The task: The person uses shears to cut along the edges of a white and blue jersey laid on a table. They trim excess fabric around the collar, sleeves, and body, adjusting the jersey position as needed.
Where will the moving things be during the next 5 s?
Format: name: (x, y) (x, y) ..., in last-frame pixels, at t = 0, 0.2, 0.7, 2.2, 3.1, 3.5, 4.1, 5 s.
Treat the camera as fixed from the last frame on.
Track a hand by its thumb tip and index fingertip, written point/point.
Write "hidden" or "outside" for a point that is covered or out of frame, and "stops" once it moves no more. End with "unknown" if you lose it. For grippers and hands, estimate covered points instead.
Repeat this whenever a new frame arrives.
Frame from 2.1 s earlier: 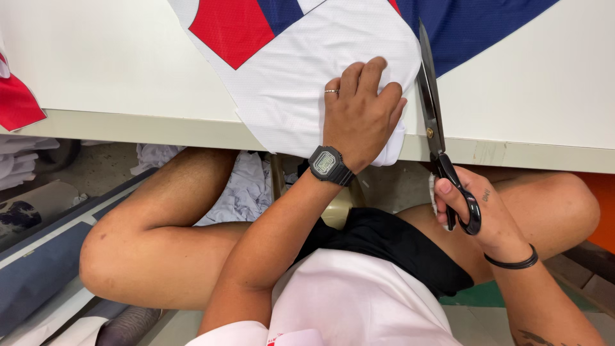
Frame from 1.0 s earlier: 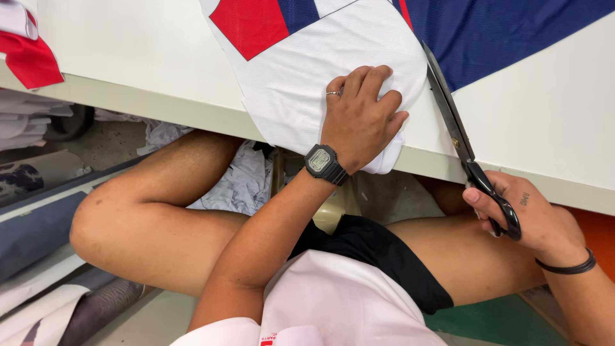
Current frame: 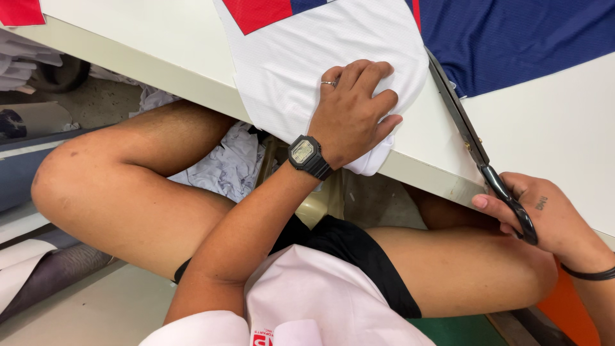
black-handled tailor shears: (478, 152) (480, 150) (465, 119) (450, 125) (468, 114) (464, 96) (461, 88) (479, 58)
navy, white and red TRIBIANA 40 jersey: (456, 31) (462, 26) (452, 18) (445, 9) (451, 8) outside outside outside
left hand: (396, 120)/(384, 106) (394, 121)/(384, 107) (392, 119)/(382, 106) (388, 118)/(377, 104) (387, 117)/(376, 106) (386, 118)/(377, 103) (385, 118)/(375, 104) (382, 117)/(371, 101)
right hand: (469, 193)/(498, 210) (479, 191)/(498, 205) (466, 165)/(487, 181) (465, 163)/(471, 189) (472, 159)/(501, 182) (477, 143)/(490, 155) (476, 130)/(493, 154) (511, 100)/(538, 113)

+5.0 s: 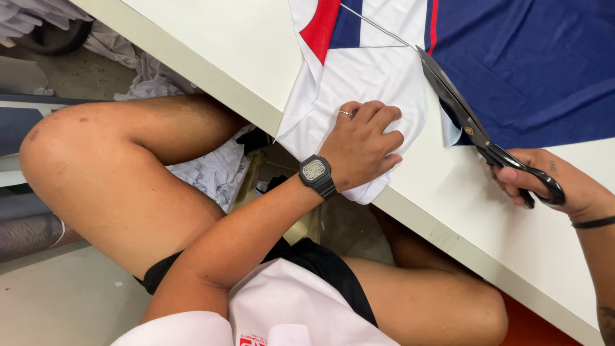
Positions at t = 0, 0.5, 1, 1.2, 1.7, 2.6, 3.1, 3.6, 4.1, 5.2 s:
black-handled tailor shears: (476, 132) (479, 127) (484, 123) (487, 120) (551, 22) (529, 188) (537, 205) (437, 240) (405, 238) (399, 229)
navy, white and red TRIBIANA 40 jersey: (485, 58) (485, 55) (485, 53) (489, 53) (508, 25) (534, 117) (531, 133) (529, 150) (519, 159) (511, 154)
white excess fabric piece: (353, 115) (353, 115) (352, 115) (352, 117) (343, 119) (342, 67) (325, 98) (322, 102) (329, 105) (331, 105)
left hand: (396, 159)/(391, 144) (394, 160)/(390, 143) (394, 160)/(390, 143) (393, 161)/(388, 144) (355, 49)/(337, 10) (363, 110)/(356, 36) (354, 101)/(332, 34) (354, 118)/(328, 34) (358, 116)/(331, 31) (359, 111)/(331, 42)
right hand: (497, 172)/(511, 187) (493, 164)/(508, 174) (502, 157)/(512, 166) (511, 159)/(520, 163) (519, 89)/(565, 79) (492, 225)/(527, 230) (492, 244)/(526, 249) (448, 300)/(444, 291) (404, 294)/(394, 287) (396, 278)/(383, 280)

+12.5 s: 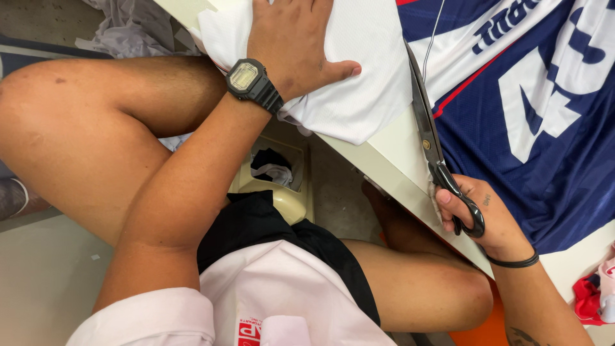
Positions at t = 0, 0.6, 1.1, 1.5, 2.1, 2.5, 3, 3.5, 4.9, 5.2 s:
black-handled tailor shears: (431, 147) (426, 119) (424, 119) (422, 97) (422, 87) (424, 58) (419, 48) (414, 18) (607, 181) (607, 177)
navy, white and red TRIBIANA 40 jersey: hidden (520, 99) (530, 99) (558, 75) (583, 60) (584, 58) (586, 55) (601, 50) outside outside
white excess fabric piece: hidden (318, 60) (320, 59) (320, 52) (325, 42) (324, 41) (324, 40) (321, 40) hidden hidden
right hand: (437, 189)/(440, 206) (442, 162)/(433, 176) (429, 162)/(437, 184) (436, 139)/(428, 161) (428, 131)/(439, 156) (444, 95)/(434, 125) (427, 89)/(437, 119) (428, 65)/(435, 96) (529, 238)/(558, 228) (537, 211)/(556, 221)

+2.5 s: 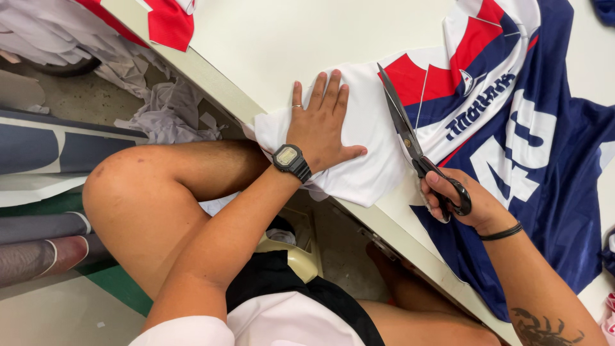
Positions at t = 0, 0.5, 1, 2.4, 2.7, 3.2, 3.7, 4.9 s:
black-handled tailor shears: (411, 145) (407, 138) (401, 119) (561, 240) (575, 237) (526, 191) (591, 183) (427, 197)
navy, white and red TRIBIANA 40 jersey: (515, 156) (515, 155) (528, 149) outside (582, 214) (509, 143) outside (557, 96)
right hand: (429, 172)/(425, 194) (416, 167)/(427, 189) (415, 150)/(424, 172) (512, 289)/(535, 279) (524, 267)/(543, 276) (499, 215)/(516, 221) (572, 235)/(557, 228) (445, 229)/(430, 243)

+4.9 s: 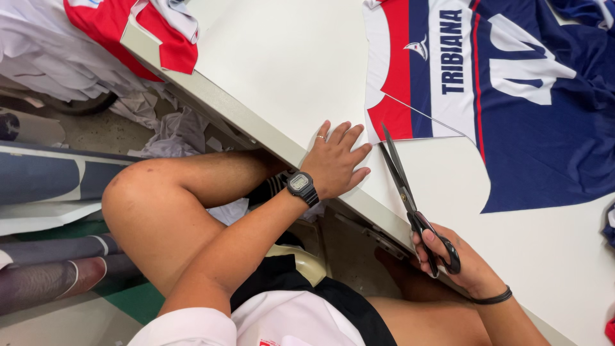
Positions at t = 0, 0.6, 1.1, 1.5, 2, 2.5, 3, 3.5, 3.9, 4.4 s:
black-handled tailor shears: (407, 198) (408, 208) (399, 200) (401, 200) (399, 197) (400, 197) (400, 199) (396, 199) (391, 182) (390, 171)
navy, white and red TRIBIANA 40 jersey: (509, 86) (509, 86) (520, 103) (514, 95) (512, 95) (518, 103) (519, 105) (516, 102) (516, 93) (512, 91)
left hand: (366, 170)/(366, 145) (368, 163)/(368, 142) (369, 150)/(363, 151) (367, 144)/(359, 149) stops
right hand: (425, 228)/(415, 243) (432, 236)/(416, 251) (415, 228)/(410, 246) (422, 227)/(411, 244) (416, 222)/(409, 241) (410, 224)/(418, 246) (406, 225)/(414, 246) (401, 228)/(409, 247) (403, 205)/(404, 228) (401, 194)/(407, 219)

